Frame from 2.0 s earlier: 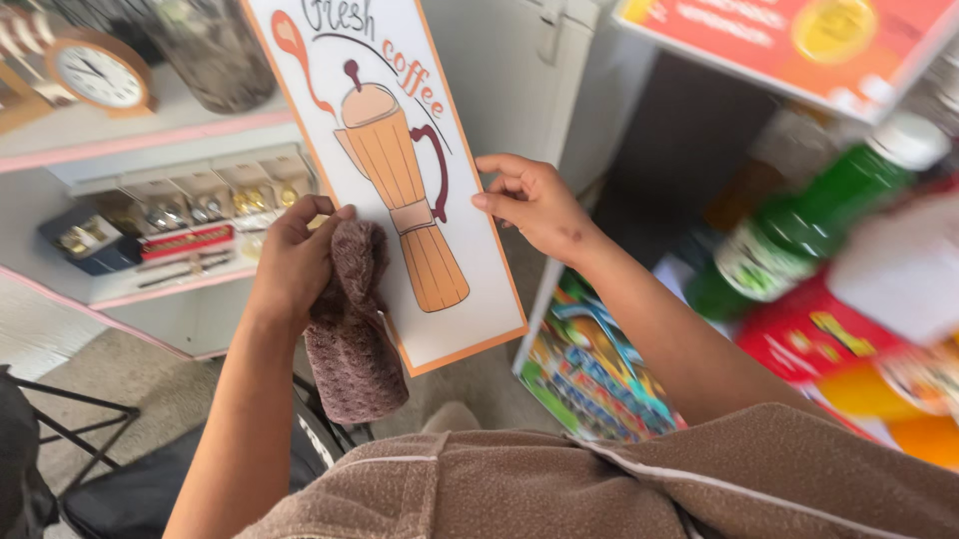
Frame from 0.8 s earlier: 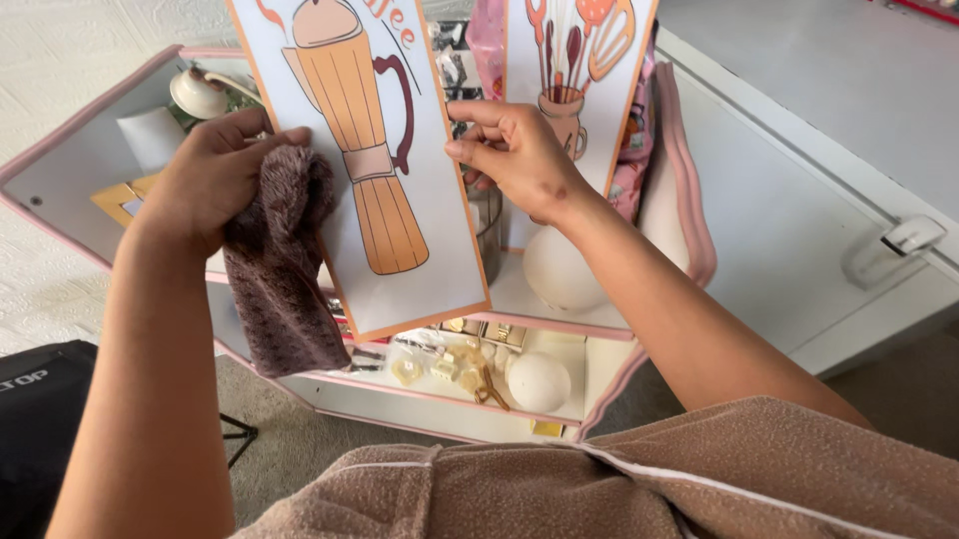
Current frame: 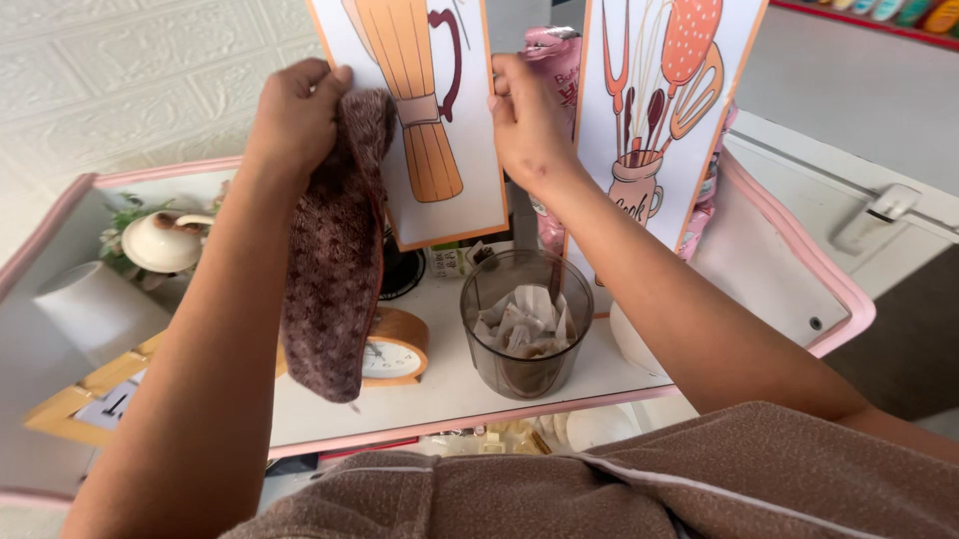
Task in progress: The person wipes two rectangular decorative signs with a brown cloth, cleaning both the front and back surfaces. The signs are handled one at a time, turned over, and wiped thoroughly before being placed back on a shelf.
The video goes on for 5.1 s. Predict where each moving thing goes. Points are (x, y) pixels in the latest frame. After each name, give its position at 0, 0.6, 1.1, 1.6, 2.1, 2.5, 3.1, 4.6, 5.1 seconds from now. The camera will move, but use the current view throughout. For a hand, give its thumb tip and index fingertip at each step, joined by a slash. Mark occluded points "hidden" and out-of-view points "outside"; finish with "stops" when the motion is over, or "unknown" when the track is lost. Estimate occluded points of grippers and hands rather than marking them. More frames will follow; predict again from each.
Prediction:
Fresh coffee sign: (412, 52) (442, 125) (436, 140) (437, 137) (441, 143) (446, 147) (442, 158) (782, 478) hidden
brown cloth: (336, 247) (353, 285) (364, 301) (385, 292) (391, 291) (394, 290) (395, 286) outside outside
left hand: (346, 71)/(352, 87) (394, 152)/(392, 159) (401, 178)/(393, 180) (394, 182)/(387, 167) (411, 181)/(403, 172) (412, 178)/(401, 165) (407, 174)/(405, 173) outside outside
right hand: (488, 99)/(492, 60) (457, 186)/(504, 130) (466, 191)/(500, 139) (462, 204)/(498, 148) (459, 208)/(499, 160) (466, 227)/(494, 199) (474, 237)/(501, 211) outside outside

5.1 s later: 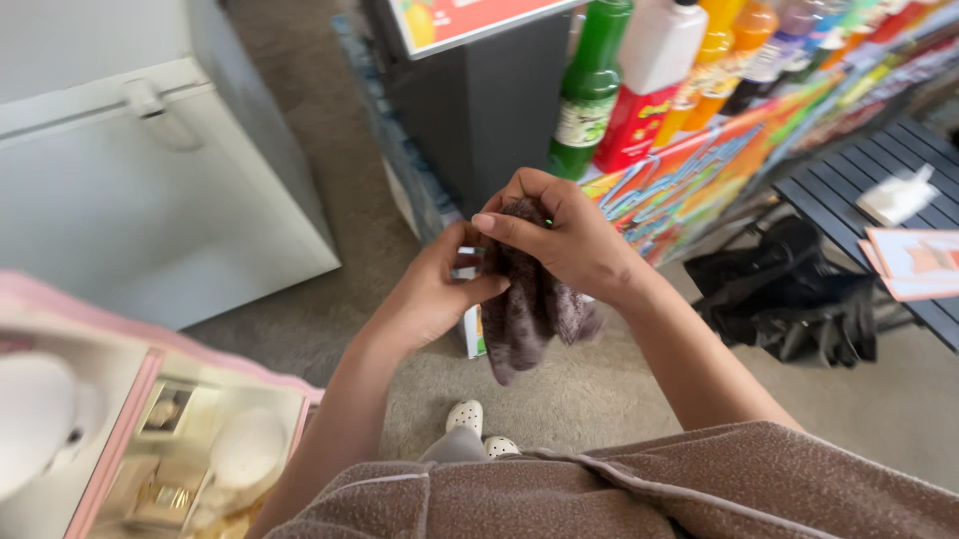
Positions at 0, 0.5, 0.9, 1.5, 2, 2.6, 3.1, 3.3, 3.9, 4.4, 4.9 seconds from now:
brown cloth: (527, 292) (602, 253) (793, 267) outside outside outside (947, 226) (911, 220) (863, 217) (903, 216) outside
made with love sign: (922, 262) (922, 262) (922, 262) (922, 262) (922, 262) (922, 262) (922, 262) (922, 262) (922, 262) outside outside
left hand: (500, 282)/(495, 239) (613, 222)/(617, 230) (808, 172)/(840, 196) outside outside outside outside/(947, 195) (937, 206)/(915, 199) (887, 226)/(873, 218) (927, 218)/(911, 214) outside
right hand: (483, 223)/(501, 226) (648, 225)/(675, 240) (870, 270)/(842, 263) outside outside outside outside outside outside outside outside

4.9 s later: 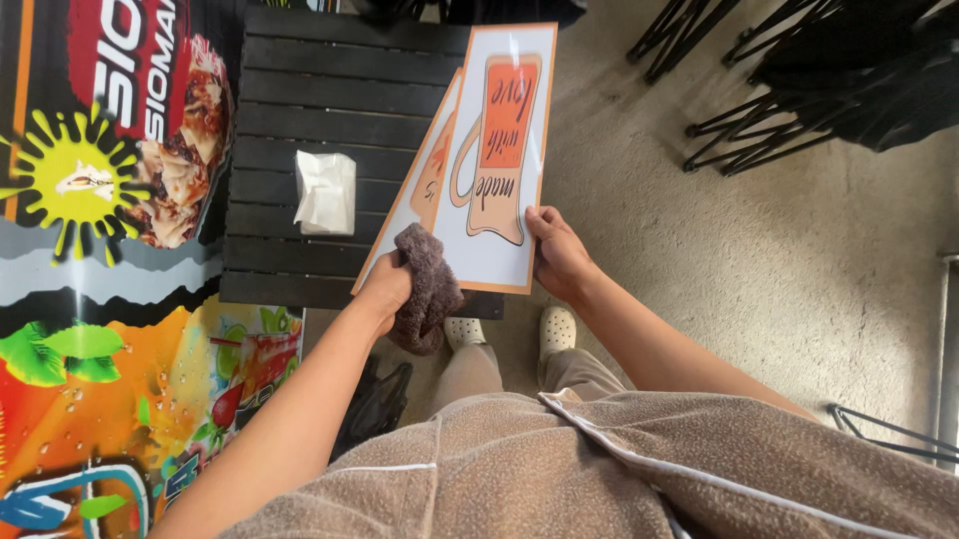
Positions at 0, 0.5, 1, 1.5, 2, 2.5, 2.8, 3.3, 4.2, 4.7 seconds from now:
brown cloth: (426, 287) (657, 274) (686, 297) outside (792, 296) (946, 398) outside (913, 402) (842, 426) (735, 397)
made with love sign: (501, 157) (756, 5) outside outside outside outside outside outside outside (941, 66)
left hand: (431, 251)/(442, 251) (665, 238)/(674, 214) (691, 281)/(678, 255) outside outside outside outside outside outside (917, 252)/(842, 253)
right hand: (535, 211)/(524, 217) outside/(798, 46) outside/(944, 75) outside outside outside outside outside outside outside

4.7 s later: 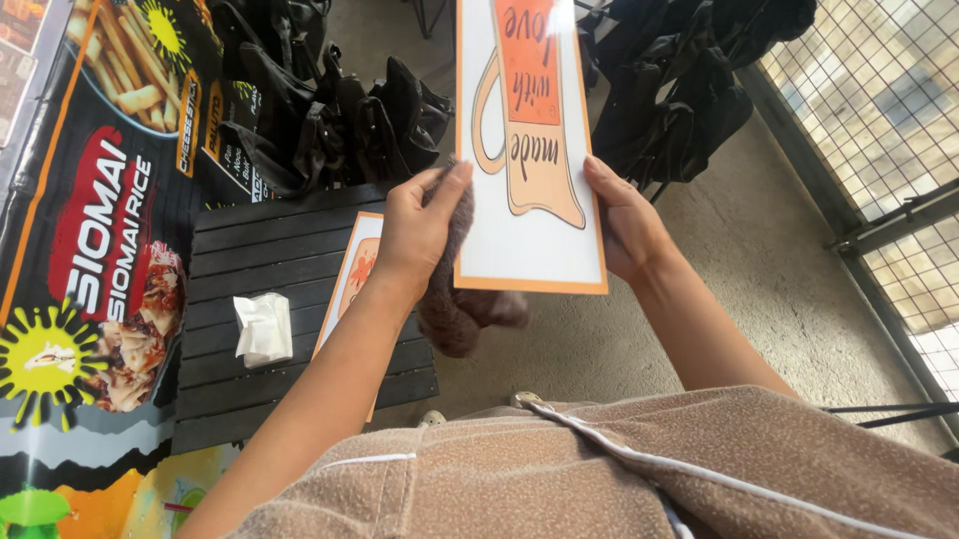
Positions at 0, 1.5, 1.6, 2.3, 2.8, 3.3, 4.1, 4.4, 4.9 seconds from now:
brown cloth: (457, 292) (436, 267) (429, 270) (443, 261) (349, 168) (435, 266) (510, 243) (408, 141) (386, 202)
made with love sign: (527, 108) (482, 201) (476, 198) (480, 189) (475, 201) (492, 182) (511, 159) (493, 188) (500, 227)
left hand: (460, 170)/(472, 193) (546, 260)/(562, 237) (549, 263)/(566, 240) (561, 256)/(588, 229) (466, 111)/(467, 86) (526, 284)/(548, 264) (531, 265)/(531, 233) (423, 137)/(405, 108) (360, 146)/(338, 127)
right hand: (592, 164)/(556, 159) (610, 185)/(548, 207) (613, 182)/(549, 207) (640, 181)/(554, 209) (624, 194)/(551, 217) (577, 219)/(557, 220) (593, 191)/(573, 191) (592, 197)/(573, 200) (585, 219)/(577, 219)

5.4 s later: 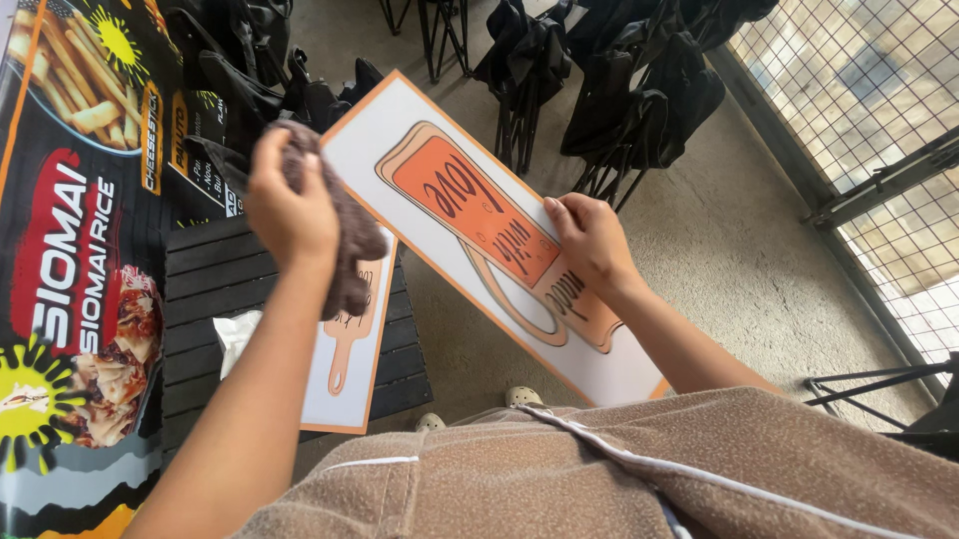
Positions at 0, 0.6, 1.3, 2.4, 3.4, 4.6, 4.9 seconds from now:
brown cloth: (345, 225) (387, 235) (339, 259) (349, 221) (446, 267) (293, 208) (317, 358)
made with love sign: (494, 243) (507, 268) (529, 305) (514, 256) (530, 239) (537, 219) (534, 214)
left hand: (309, 154)/(284, 130) (525, 218)/(525, 185) (456, 223)/(445, 191) (480, 220)/(472, 183) (457, 239)/(430, 204) (247, 203)/(251, 186) (293, 278)/(281, 289)
right hand: (549, 202)/(547, 220) (542, 208)/(544, 219) (563, 251)/(560, 268) (561, 212)/(558, 232) (592, 198)/(584, 230) (605, 185)/(591, 213) (601, 181)/(589, 212)

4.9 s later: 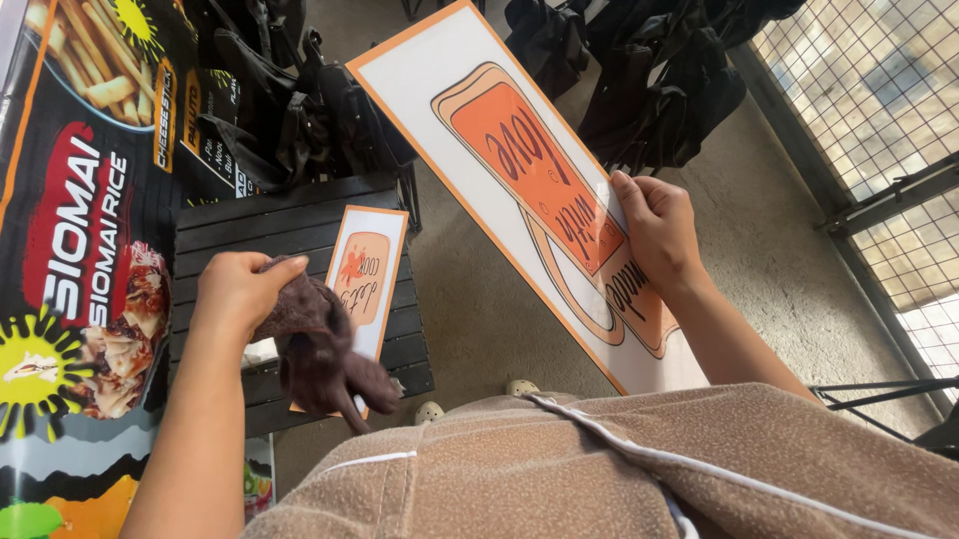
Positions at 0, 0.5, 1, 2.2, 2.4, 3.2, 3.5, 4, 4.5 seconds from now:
brown cloth: (322, 341) (401, 209) (412, 202) (373, 164) (366, 143) (287, 186) (250, 83) (510, 196) (360, 125)
made with love sign: (547, 207) (521, 199) (529, 198) (518, 204) (520, 213) (512, 238) (553, 223) (517, 198) (520, 195)
left hand: (301, 261)/(290, 271) (389, 162)/(389, 149) (377, 93)/(354, 89) (337, 91)/(310, 88) (352, 105)/(314, 93) (207, 99)/(168, 93) (161, 24)/outside (581, 193)/(603, 143) (448, 12)/outside
right hand: (618, 176)/(603, 208) (595, 158)/(589, 203) (610, 158)/(602, 207) (590, 167)/(580, 204) (589, 170)/(582, 213) (572, 213)/(562, 218) (604, 192)/(589, 192) (587, 182)/(570, 178) (575, 176)/(558, 171)

